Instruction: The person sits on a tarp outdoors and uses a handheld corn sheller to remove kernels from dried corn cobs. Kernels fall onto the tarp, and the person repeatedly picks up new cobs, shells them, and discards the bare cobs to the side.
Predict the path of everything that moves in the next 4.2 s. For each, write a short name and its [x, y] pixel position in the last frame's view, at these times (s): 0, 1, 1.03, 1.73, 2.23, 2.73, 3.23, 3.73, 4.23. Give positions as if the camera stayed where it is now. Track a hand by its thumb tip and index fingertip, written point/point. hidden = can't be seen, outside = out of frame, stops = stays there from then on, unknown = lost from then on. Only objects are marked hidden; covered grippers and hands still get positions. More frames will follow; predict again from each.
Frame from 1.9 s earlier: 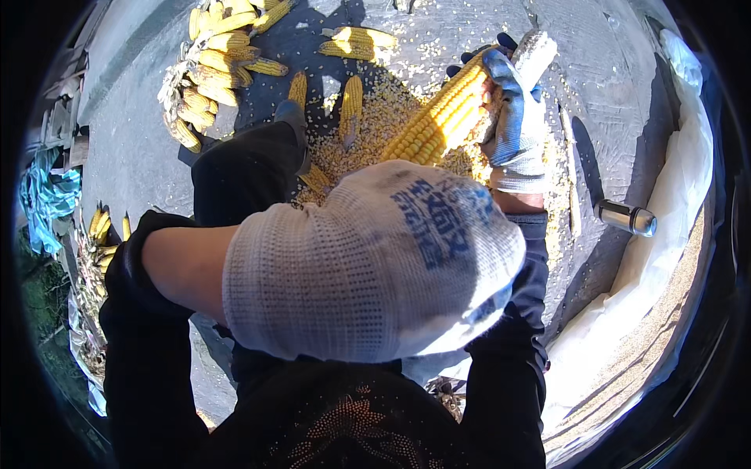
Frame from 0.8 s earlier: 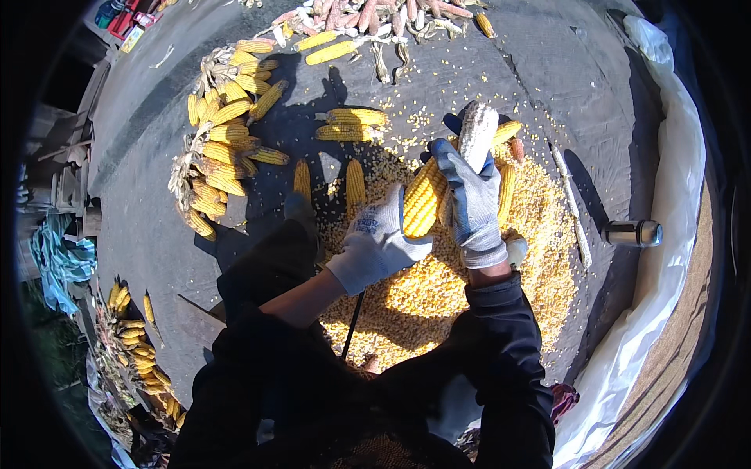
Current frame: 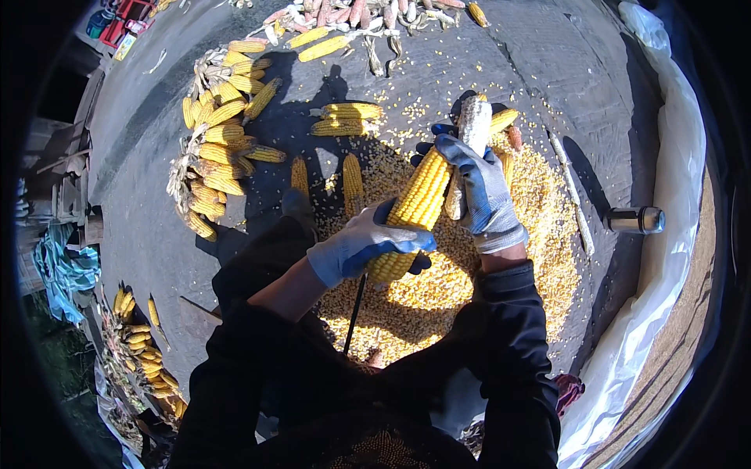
white bare corn cob: [468, 150] [454, 148] [445, 146] [473, 151] [467, 148] [463, 150] [472, 152] [471, 146] [483, 148]
left hand: [421, 233]/[425, 205] [410, 220]/[416, 201] [401, 216]/[413, 197] [419, 232]/[421, 215] [410, 230]/[406, 200] [419, 237]/[404, 192] [416, 233]/[428, 225] [419, 239]/[411, 203] [419, 239]/[408, 202]
right hand: [445, 143]/[440, 131] [430, 144]/[435, 136] [423, 146]/[431, 137] [452, 133]/[448, 132] [446, 125]/[440, 128] [442, 131]/[438, 128] [454, 132]/[452, 144] [449, 133]/[446, 136] [453, 131]/[451, 132]

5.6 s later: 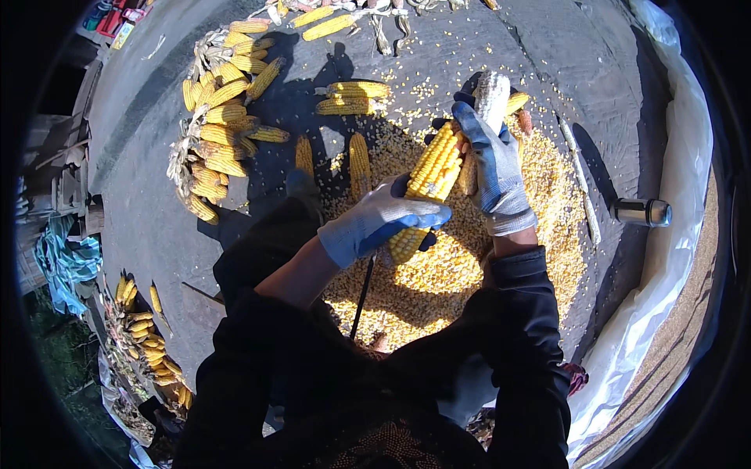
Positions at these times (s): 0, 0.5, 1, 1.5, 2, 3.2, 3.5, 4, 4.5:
yellow corn ear with reddish core: [428, 188] [432, 192] [433, 187] [427, 175] [427, 191] [378, 100] [446, 152] [437, 158] [426, 146]
white bare corn cob: [482, 129] [488, 128] [492, 128] [485, 134] [491, 133] [486, 138] [494, 124] [477, 124] [459, 128]
left hand: [439, 211]/[445, 196] [434, 201]/[447, 196] [433, 208]/[425, 170] [424, 206]/[408, 156] [433, 216]/[435, 191] [391, 142]/[417, 130] [441, 192]/[455, 199] [443, 197]/[432, 189] [439, 195]/[437, 185]
right hand: [457, 111]/[458, 104] [454, 114]/[460, 106] [456, 112]/[458, 108] [463, 109]/[460, 106] [464, 122]/[464, 119] [452, 138]/[451, 121] [479, 113]/[471, 92] [444, 129]/[462, 101] [428, 132]/[440, 110]

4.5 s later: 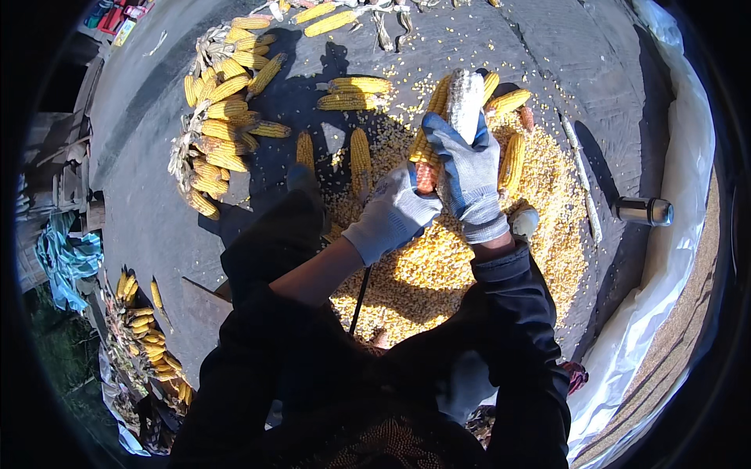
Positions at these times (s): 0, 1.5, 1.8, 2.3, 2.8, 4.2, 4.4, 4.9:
yellow corn ear with reddish core: [428, 141] [435, 152] [440, 153] [408, 184] [405, 273] [385, 293] [375, 289] [379, 296]
white bare corn cob: [461, 123] [482, 121] [498, 118] [464, 136] [470, 222] [423, 254] [427, 256] [426, 263]
left hand: [440, 190]/[439, 180] [453, 198]/[446, 183] [442, 193]/[435, 172] [412, 233]/[405, 202] [402, 310]/[404, 292] [391, 324]/[375, 288] [380, 329]/[369, 298] [379, 334]/[366, 300]
right hand: [430, 126]/[442, 104] [450, 117]/[463, 101] [481, 98]/[471, 82] [446, 125]/[439, 117] [443, 208]/[442, 205] [398, 256]/[402, 243] [414, 247]/[408, 240] [415, 249]/[401, 247]

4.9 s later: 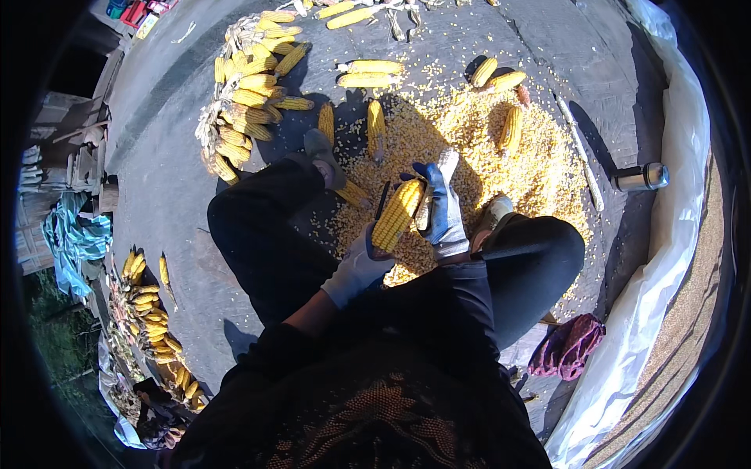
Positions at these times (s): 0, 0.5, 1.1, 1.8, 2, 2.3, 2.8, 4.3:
yellow corn ear with reddish core: [395, 218] [394, 217] [389, 224] [388, 197] [391, 197] [390, 203] [392, 209] [410, 222]
white bare corn cob: [439, 184] [422, 183] [426, 184] [419, 183] [422, 184] [415, 188] [417, 186] [455, 191]
left hand: [394, 258]/[382, 223] [397, 251]/[379, 219] [396, 264]/[386, 247] [396, 235]/[379, 201] [399, 236]/[380, 198] [402, 242]/[378, 199] [398, 247]/[374, 207] [418, 264]/[414, 259]
right hand: [429, 168]/[416, 171] [406, 181]/[408, 168] [410, 182]/[415, 178] [403, 179]/[402, 188] [399, 183]/[403, 196] [395, 182]/[396, 177] [399, 182]/[403, 168] [440, 169]/[439, 169]

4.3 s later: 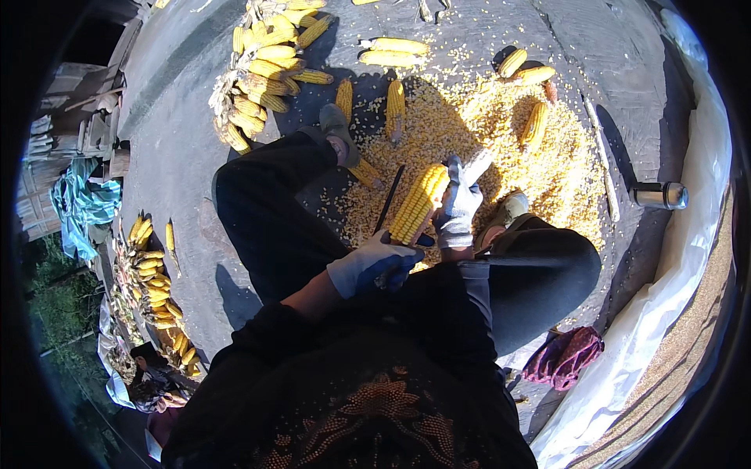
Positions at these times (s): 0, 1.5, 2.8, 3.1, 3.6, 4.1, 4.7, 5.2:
yellow corn ear with reddish core: [415, 211] [397, 206] [401, 188] [396, 191] [399, 188] [418, 196] [410, 195] [411, 201]
white bare corn cob: [466, 182] [435, 170] [445, 174] [430, 177] [429, 175] [467, 173] [462, 173] [468, 177]
left hand: [420, 256]/[417, 250] [398, 245]/[409, 245] [412, 227]/[406, 221] [412, 230]/[404, 230] [415, 234]/[412, 221] [417, 244]/[415, 215] [423, 234]/[418, 227] [412, 241]/[409, 231]
right hand: [452, 157]/[451, 158] [419, 166]/[416, 154] [431, 160]/[429, 154] [411, 171]/[426, 157] [411, 171]/[425, 155] [460, 156]/[453, 143] [446, 156]/[455, 149] [465, 153]/[451, 152]

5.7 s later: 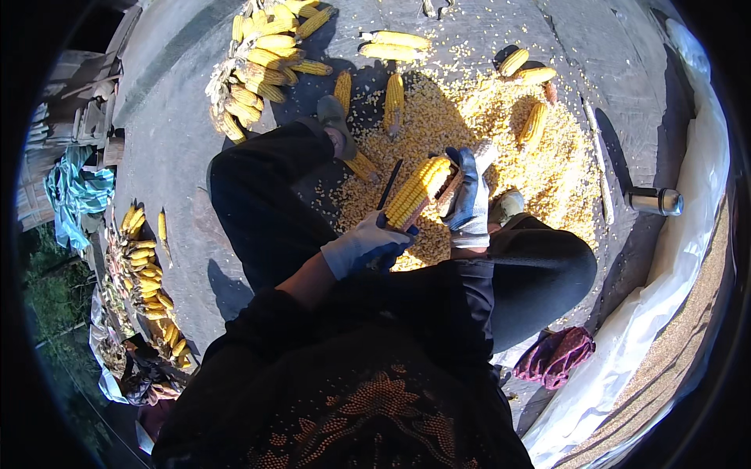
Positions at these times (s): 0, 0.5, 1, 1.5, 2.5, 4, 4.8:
yellow corn ear with reddish core: [412, 199] [408, 195] [405, 189] [409, 171] [460, 67] [479, 81] [481, 81]
white bare corn cob: [468, 175] [448, 171] [436, 166] [440, 149] [521, 29] [540, 47] [534, 43]
left hand: [412, 240]/[409, 230] [412, 228]/[395, 202] [415, 223]/[399, 199] [410, 203]/[400, 175] [481, 71]/[497, 91] [491, 106]/[497, 102] [489, 88]/[487, 89]
right hand: [463, 153]/[451, 154] [442, 156]/[442, 149] [428, 157]/[432, 145] [426, 138]/[437, 116] [495, 20]/[497, 19] [525, 30]/[520, 32] [520, 33]/[516, 32]

